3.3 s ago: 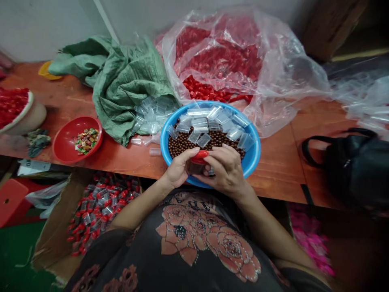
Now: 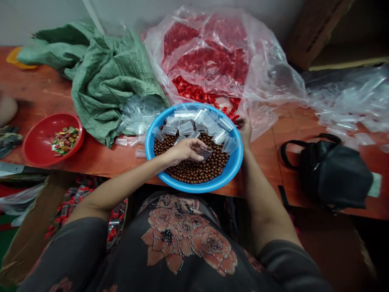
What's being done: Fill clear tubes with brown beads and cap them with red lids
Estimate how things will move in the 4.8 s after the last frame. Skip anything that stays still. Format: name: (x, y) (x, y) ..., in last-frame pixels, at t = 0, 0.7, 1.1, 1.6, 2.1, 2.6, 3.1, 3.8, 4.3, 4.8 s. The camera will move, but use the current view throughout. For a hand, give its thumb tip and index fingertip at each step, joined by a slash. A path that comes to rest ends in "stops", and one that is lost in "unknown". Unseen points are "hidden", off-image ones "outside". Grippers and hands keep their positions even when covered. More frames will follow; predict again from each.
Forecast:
clear plastic tube: (205, 151) (187, 147) (189, 153) (190, 153) (190, 154) (191, 156) (191, 155) (193, 164) (191, 165) (187, 162)
red plastic lids: (238, 121) (227, 130) (201, 141) (208, 140) (204, 146) (212, 148) (207, 153) (196, 161) (191, 158) (186, 149)
left hand: (203, 160)/(206, 148) (183, 147)/(188, 140) (183, 159)/(190, 151) (183, 160)/(188, 150) (184, 161)/(190, 150) (185, 162)/(190, 153) (188, 162)/(193, 151) (192, 168)/(194, 162) (189, 147)/(194, 159) (183, 146)/(191, 147)
right hand: (232, 122)/(235, 119) (221, 130)/(228, 116) (194, 139)/(197, 129) (203, 141)/(206, 129) (202, 146)/(205, 138) (207, 149)/(210, 141) (200, 152)/(204, 146) (191, 168)/(196, 163) (180, 173)/(186, 148) (178, 173)/(183, 152)

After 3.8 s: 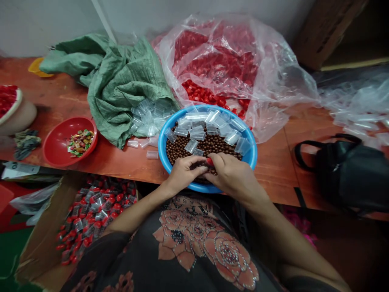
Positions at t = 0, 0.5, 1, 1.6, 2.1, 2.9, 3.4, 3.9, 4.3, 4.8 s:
clear plastic tube: (204, 165) (202, 166) (199, 163) (200, 162) (201, 166) (158, 170) hidden hidden hidden hidden
red plastic lids: (210, 161) (206, 158) (200, 150) (203, 153) (202, 156) (159, 164) hidden hidden hidden hidden
clear plastic tube: hidden hidden hidden hidden hidden (197, 156) (197, 156) (197, 157) (196, 158) (217, 153)
red plastic lids: hidden hidden hidden hidden hidden hidden hidden hidden (258, 109) (274, 139)
left hand: (207, 168)/(208, 162) (204, 147)/(207, 159) (197, 146)/(204, 147) (205, 154)/(204, 141) (197, 147)/(207, 145) (158, 157)/(168, 161) (115, 173)/(114, 174) (192, 158)/(200, 162) (198, 162)/(196, 158) (218, 157)/(216, 156)
right hand: (205, 168)/(209, 163) (195, 173)/(200, 148) (193, 173)/(198, 152) (196, 177)/(207, 144) (196, 171)/(199, 151) (199, 172)/(204, 142) (237, 111)/(231, 111) (228, 111)/(228, 110) (256, 111)/(256, 105) (268, 143)/(278, 129)

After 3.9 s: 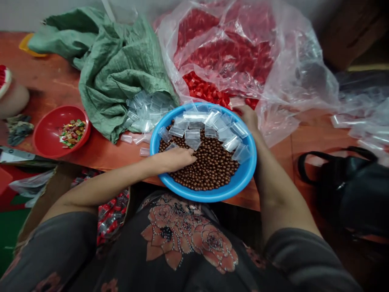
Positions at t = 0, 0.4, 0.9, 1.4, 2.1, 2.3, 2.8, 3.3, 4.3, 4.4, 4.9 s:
clear plastic tube: (191, 160) (191, 161) (213, 157) (204, 155) (188, 151) (189, 153) (188, 154) (191, 162) (188, 164) (187, 166) (191, 174)
red plastic lids: hidden (266, 111) (278, 151) (250, 154) (214, 147) (212, 144) (207, 143) (194, 152) (194, 158) (193, 159) (192, 164)
left hand: (185, 160)/(194, 166) (191, 165)/(191, 161) (214, 162)/(212, 161) (202, 158)/(201, 153) (186, 159)/(188, 147) (186, 163)/(192, 149) (187, 158)/(193, 150) (195, 170)/(201, 157) (191, 169)/(196, 159) (190, 171)/(196, 162) (190, 154)/(198, 157)
right hand: (232, 111)/(232, 109) (263, 113)/(264, 106) (269, 155)/(284, 141) (249, 157)/(250, 148) (211, 147)/(211, 136) (210, 149)/(211, 131) (215, 150)/(211, 141) (202, 157)/(201, 147) (192, 172)/(191, 151) (188, 176)/(190, 151) (181, 181)/(187, 164)

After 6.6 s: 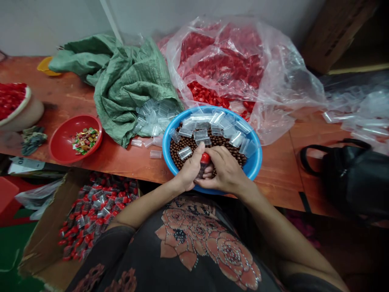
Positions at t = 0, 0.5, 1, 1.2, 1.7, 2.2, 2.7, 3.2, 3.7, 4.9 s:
clear plastic tube: (203, 168) (111, 175) hidden hidden hidden hidden hidden hidden hidden hidden
clear plastic tube: (185, 152) (185, 152) (185, 152) (187, 144) (186, 152) (218, 156) (216, 151) (211, 151) (206, 150) (205, 153)
red plastic lids: hidden hidden hidden hidden (243, 112) (283, 128) (252, 147) (225, 142) (212, 139) (208, 146)
left hand: (205, 142)/(205, 166) (118, 163)/(120, 158) (167, 160)/(176, 163) (186, 156)/(189, 161) (184, 159)/(185, 155) (221, 164)/(217, 160) (214, 156)/(215, 146) (212, 159)/(214, 146) (206, 152)/(211, 143) (204, 156)/(209, 146)
right hand: (197, 176)/(198, 152) (249, 133)/(258, 114) unknown

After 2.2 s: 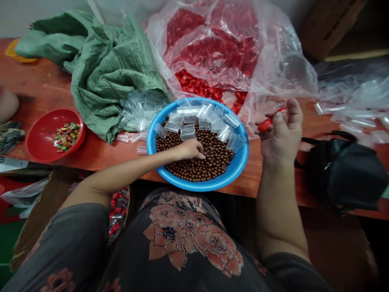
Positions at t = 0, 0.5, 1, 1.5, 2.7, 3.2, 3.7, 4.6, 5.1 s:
clear plastic tube: (204, 152) (199, 148) (192, 149) (188, 148) (188, 151) (188, 154) (188, 153) (186, 157) (184, 167)
red plastic lids: (270, 122) (236, 144) (207, 139) (194, 135) (189, 143) (190, 147) (193, 150) (189, 151) (186, 158)
left hand: (208, 160)/(204, 156) (197, 153)/(199, 142) (193, 157)/(197, 143) (187, 151)/(194, 140) (186, 154)/(192, 143) (185, 155)/(191, 145) (188, 156)/(194, 147) (185, 158)/(189, 148) (184, 143)/(199, 153)
right hand: (272, 114)/(285, 101) (238, 139)/(243, 124) (215, 135)/(221, 136) (200, 140)/(199, 131) (194, 156)/(186, 142) (191, 157)/(188, 141) (197, 158)/(195, 145) (186, 164)/(187, 144) (181, 172)/(181, 153)

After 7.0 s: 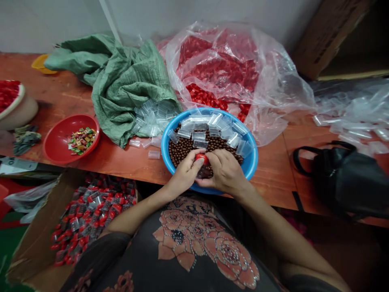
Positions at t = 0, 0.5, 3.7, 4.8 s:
left hand: (205, 158)/(207, 152) (184, 142)/(184, 145) (170, 155)/(172, 150) (213, 161)/(210, 156)
right hand: (195, 174)/(202, 163) (215, 154)/(222, 161) (251, 161)/(252, 148) (229, 117)/(227, 112)

